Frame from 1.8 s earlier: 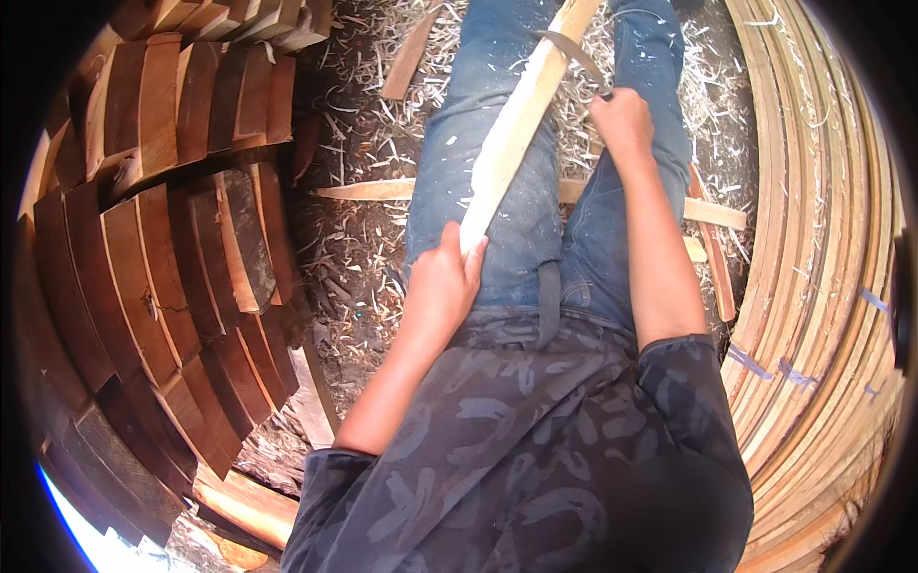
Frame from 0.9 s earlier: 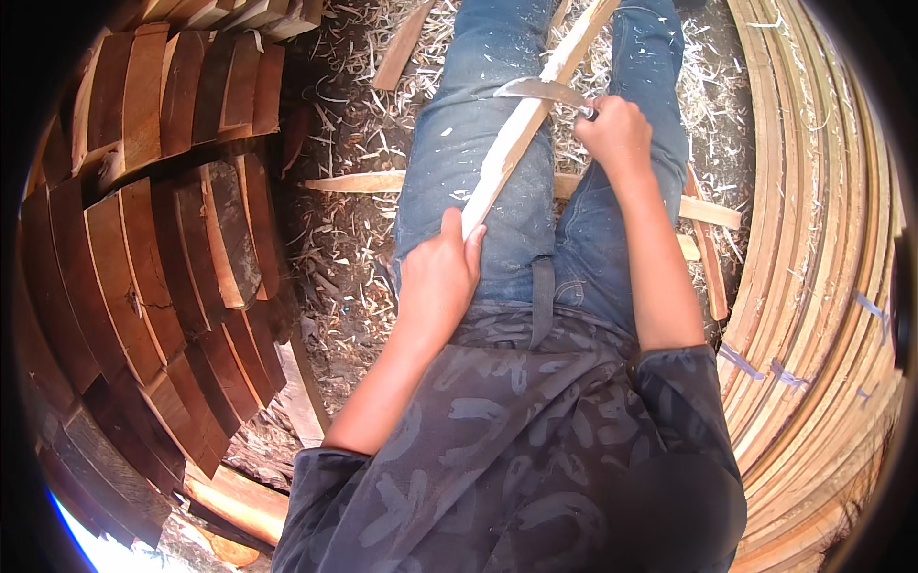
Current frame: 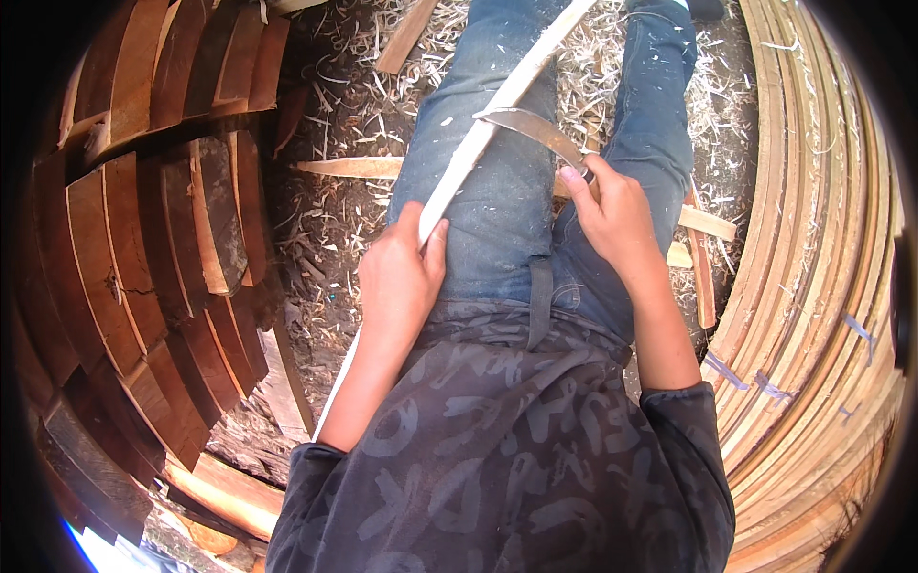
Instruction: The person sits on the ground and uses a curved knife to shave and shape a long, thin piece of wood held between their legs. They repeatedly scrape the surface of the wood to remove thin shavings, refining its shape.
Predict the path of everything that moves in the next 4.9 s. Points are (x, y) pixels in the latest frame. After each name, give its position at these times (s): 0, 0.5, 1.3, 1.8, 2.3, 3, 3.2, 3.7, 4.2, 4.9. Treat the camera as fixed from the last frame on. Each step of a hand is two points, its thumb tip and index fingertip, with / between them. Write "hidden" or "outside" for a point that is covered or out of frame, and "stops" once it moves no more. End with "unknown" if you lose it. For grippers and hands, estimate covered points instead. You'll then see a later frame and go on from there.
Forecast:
long pale wooden slat: (480, 136) (495, 128) (512, 118) (515, 127) (503, 135) (514, 130) (513, 130) (515, 125) (525, 129) (505, 137)
curved knife: (545, 135) (520, 143) (535, 145) (526, 163) (694, 106) (699, 113) (604, 119) (722, 120) (622, 85) (558, 124)
left hand: (440, 225)/(422, 229) (447, 226)/(428, 226) (453, 225)/(434, 219) (454, 233)/(435, 225) (455, 230)/(436, 226) (463, 225)/(444, 223) (465, 222)/(447, 217) (469, 218)/(449, 212) stops
right hand: (559, 174)/(583, 186) (541, 168)/(582, 186) (556, 197)/(576, 197) (559, 192)/(579, 202) (687, 143)/(692, 154) (684, 144)/(691, 151) (623, 163)/(628, 156) (710, 148)/(714, 156) (634, 123)/(640, 124) (586, 161)/(593, 156)

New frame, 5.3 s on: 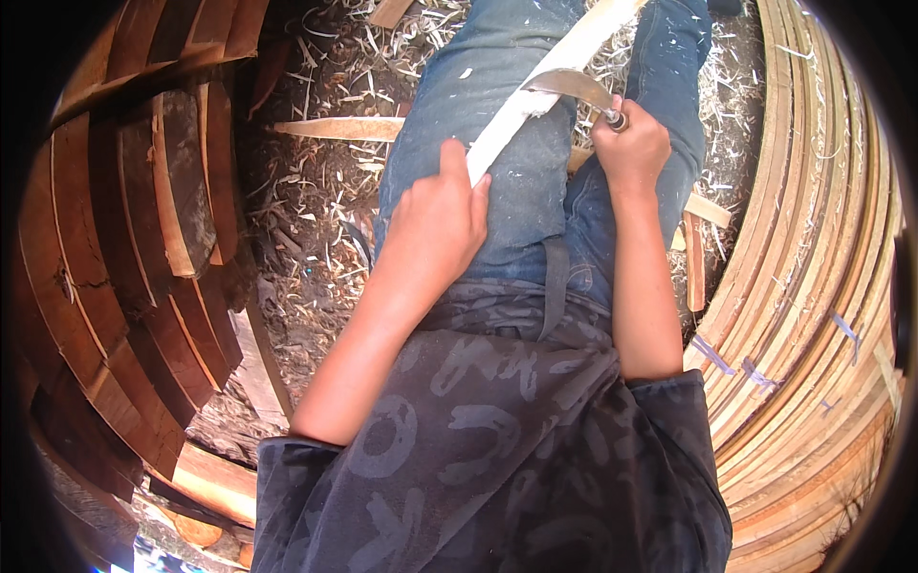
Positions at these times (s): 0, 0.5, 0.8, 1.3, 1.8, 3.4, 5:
long pale wooden slat: (526, 103) (538, 94) (515, 112) (502, 114) (513, 112) (518, 109) (514, 83)
curved knife: (582, 87) (681, 112) (607, 112) (571, 120) (634, 82) (683, 66) (674, 27)
left hand: (480, 179)/(457, 170) (478, 182)/(454, 166) (460, 199)/(427, 181) (456, 197)/(428, 183) (459, 195)/(429, 185) (421, 213)/(397, 200) (378, 195)/(371, 200)
right hand: (609, 108)/(612, 108) (656, 137)/(657, 158) (611, 146)/(615, 176) (582, 139)/(619, 157) (638, 108)/(659, 138) (698, 86)/(706, 116) (696, 45)/(707, 84)

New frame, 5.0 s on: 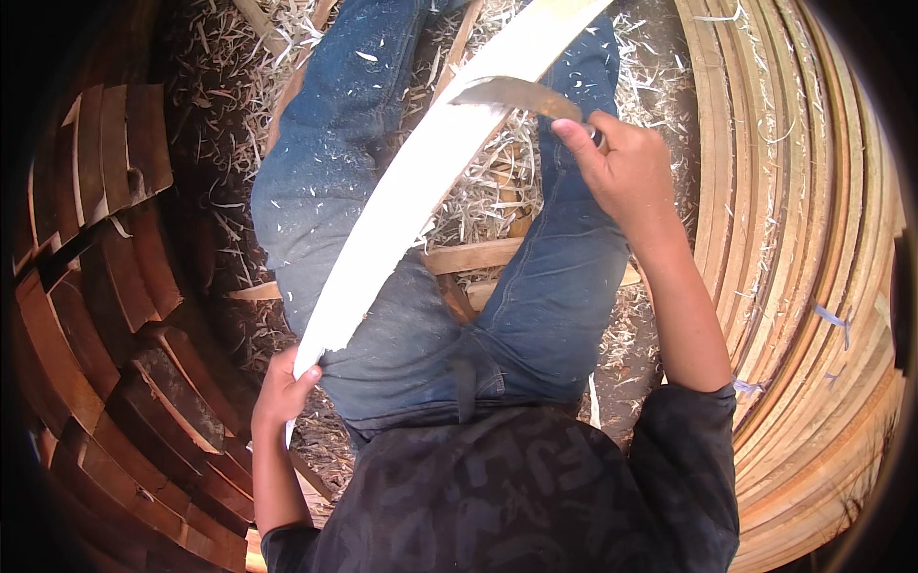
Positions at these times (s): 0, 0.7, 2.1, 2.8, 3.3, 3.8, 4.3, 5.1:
curved knife: (534, 97) (612, 52) (605, 6) (545, 74) (497, 166) (497, 112) (520, 84) (521, 106)
left hand: (319, 367)/(319, 360) (322, 363)/(318, 370) (333, 364)/(331, 365) (334, 359)/(334, 364) (333, 358)/(336, 356) (339, 352)/(344, 352) (344, 341)/(347, 355) (342, 343)/(340, 349)
right hand: (559, 122)/(596, 147) (628, 90)/(645, 131) (625, 44)/(647, 91) (560, 94)/(609, 108) (520, 184)/(582, 196) (517, 124)/(581, 132) (539, 97)/(597, 109) (530, 150)/(559, 167)

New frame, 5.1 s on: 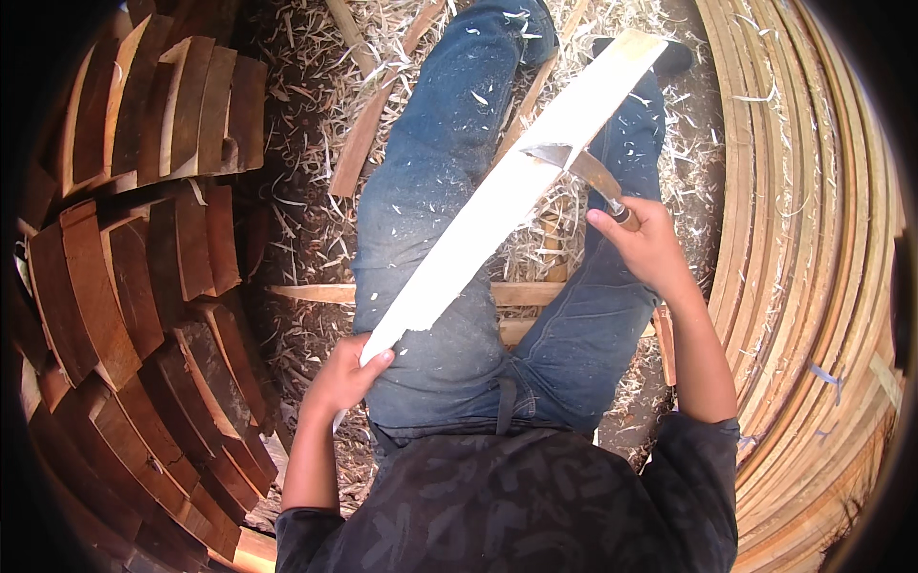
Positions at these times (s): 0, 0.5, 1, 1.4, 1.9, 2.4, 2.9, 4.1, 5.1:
curved knife: (588, 170) (580, 181) (599, 153) (603, 156) (620, 155) (626, 149) (699, 145) (587, 189) (710, 145)
left hand: (391, 353)/(384, 358) (392, 351)/(382, 357) (394, 348)/(379, 358) (394, 346)/(375, 358) (396, 344)/(372, 361) (395, 343)/(370, 360) (394, 341)/(366, 358) (397, 341)/(372, 354) (404, 337)/(375, 354)
right hand: (591, 210)/(609, 226) (582, 231)/(594, 242) (598, 203)/(611, 219) (603, 209)/(618, 222) (610, 199)/(620, 218) (635, 179)/(642, 204) (670, 163)/(673, 182) (593, 239)/(611, 237) (711, 174)/(706, 193)

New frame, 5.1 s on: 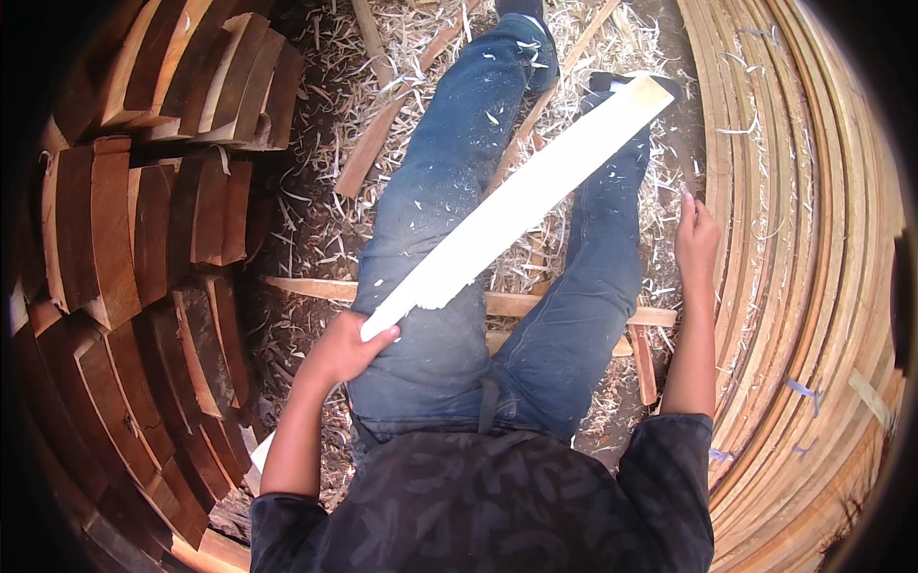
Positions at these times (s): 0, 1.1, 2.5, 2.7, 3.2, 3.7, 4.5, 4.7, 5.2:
long pale wooden slat: (482, 235) (486, 232) (487, 232) (490, 227) (484, 226) (475, 238) (442, 262) (444, 267) (448, 266)
curved knife: (687, 169) (619, 159) (616, 194) (650, 153) (700, 208) (614, 258) (532, 248) (532, 252) (603, 200)
left hand: (395, 331)/(364, 347) (402, 330)/(376, 343) (395, 328)/(364, 342) (398, 325)/(361, 341) (394, 323)/(368, 338) (370, 341)/(355, 360) (354, 357)/(330, 372) (359, 363)/(335, 368) (371, 364)/(345, 366)
right hand: (687, 194)/(682, 213) (633, 179)/(649, 202) (625, 222)/(628, 250) (665, 180)/(668, 207) (690, 225)/(666, 248) (602, 281)/(602, 291) (554, 282)/(561, 272) (556, 287)/(567, 285) (614, 237)/(624, 243)

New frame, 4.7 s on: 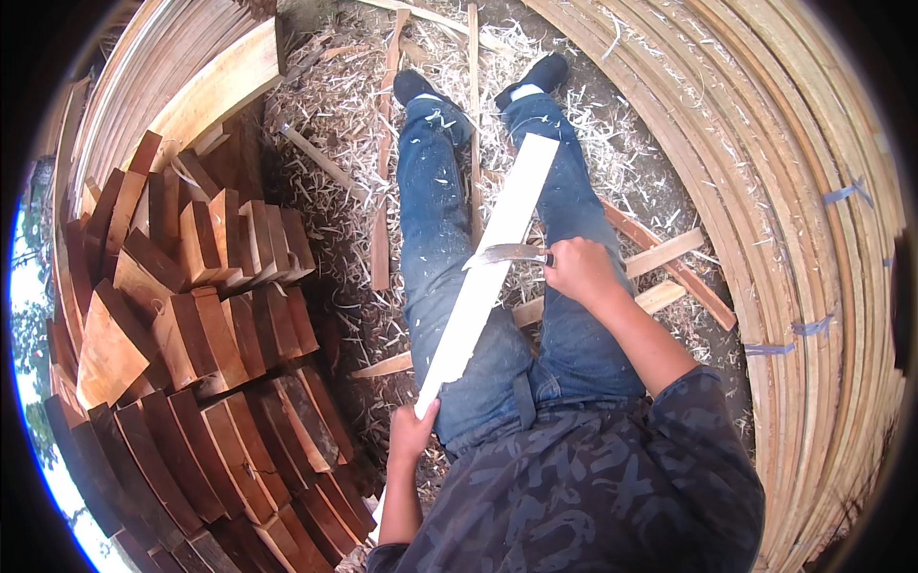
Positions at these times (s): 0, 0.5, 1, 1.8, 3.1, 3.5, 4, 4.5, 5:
long pale wooden slat: (473, 304) (472, 301) (473, 299) (481, 302) (472, 302) (478, 296) (463, 315) (470, 329) (463, 322)
curved knife: (515, 252) (550, 182) (530, 221) (530, 218) (505, 173) (565, 141) (579, 229) (516, 299) (505, 227)
left hand: (437, 404)/(424, 418) (444, 399)/(429, 412) (443, 398)/(429, 412) (446, 395)/(429, 401) (461, 404)/(446, 411) (463, 404)/(448, 410) (463, 402)/(462, 391) (470, 402)/(473, 402) (467, 395)/(466, 409)
right hand: (549, 267)/(559, 261) (577, 202)/(591, 202) (561, 231)/(576, 231) (562, 227)/(578, 226) (536, 188)/(550, 186) (576, 168)/(592, 179) (565, 241)/(569, 252) (535, 317)/(546, 321) (531, 246)/(550, 255)

